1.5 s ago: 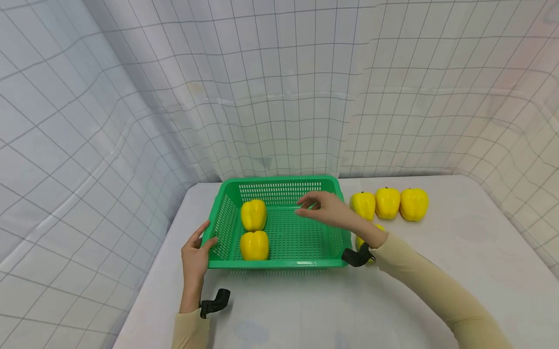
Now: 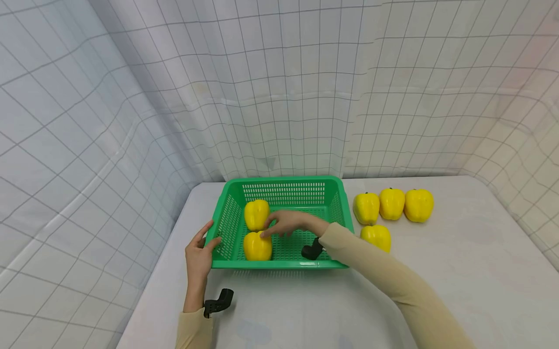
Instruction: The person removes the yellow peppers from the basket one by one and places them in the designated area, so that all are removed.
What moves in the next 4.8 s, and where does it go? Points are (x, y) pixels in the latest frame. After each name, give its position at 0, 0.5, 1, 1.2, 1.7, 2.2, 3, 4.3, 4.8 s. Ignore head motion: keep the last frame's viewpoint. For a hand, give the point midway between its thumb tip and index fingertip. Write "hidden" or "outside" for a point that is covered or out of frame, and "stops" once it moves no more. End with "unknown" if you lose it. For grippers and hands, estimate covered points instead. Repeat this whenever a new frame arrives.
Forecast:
yellow bell pepper: (258, 246) (258, 246) (258, 246) (258, 246) (257, 247) (258, 247) (257, 247) (259, 242) (260, 234)

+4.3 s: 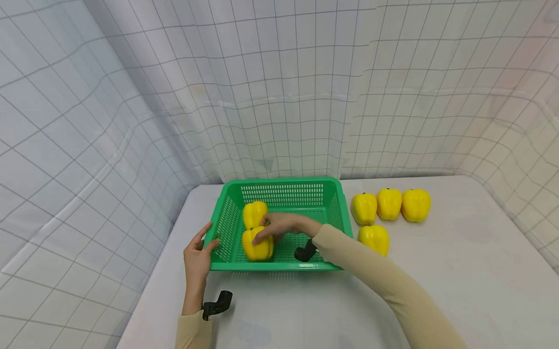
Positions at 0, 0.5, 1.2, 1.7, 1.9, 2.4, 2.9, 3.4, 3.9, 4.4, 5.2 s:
yellow bell pepper: (258, 243) (259, 236) (263, 224) (268, 217) (272, 215) (290, 207) (320, 201) (349, 200) (379, 204) (397, 213) (401, 229)
right hand: (250, 235) (250, 227) (255, 214) (262, 208) (267, 205) (287, 198) (317, 191) (346, 191) (374, 193) (397, 200) (398, 217)

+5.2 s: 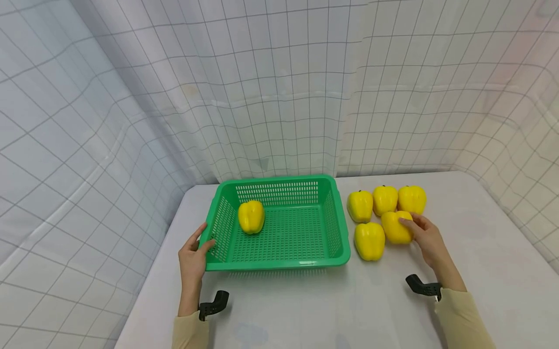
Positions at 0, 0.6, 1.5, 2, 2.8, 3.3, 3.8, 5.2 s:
right hand: (394, 214) (393, 218) (394, 222) (395, 221) (402, 205) (375, 196) (330, 192) (255, 205)

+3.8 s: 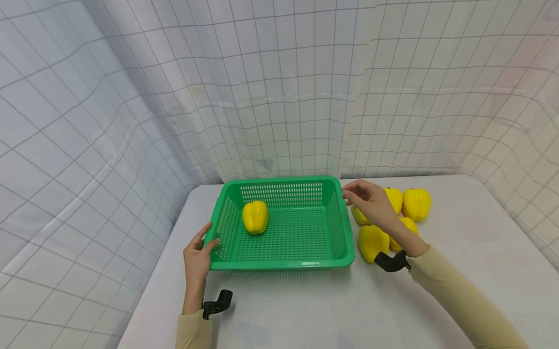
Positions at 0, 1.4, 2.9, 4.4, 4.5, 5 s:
right hand: (335, 193) (259, 205) (248, 211) (249, 219) (249, 217) (244, 210)

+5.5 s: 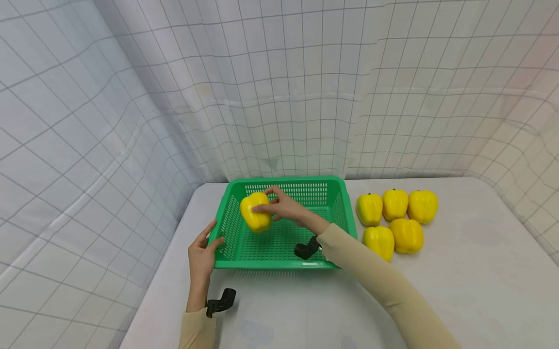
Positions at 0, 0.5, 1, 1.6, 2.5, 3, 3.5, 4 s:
yellow bell pepper: (256, 211) (263, 209) (281, 207) (327, 202) (397, 205) (424, 210) (435, 217) (440, 225)
right hand: (250, 203) (257, 199) (275, 197) (322, 190) (393, 193) (421, 199) (433, 206) (440, 216)

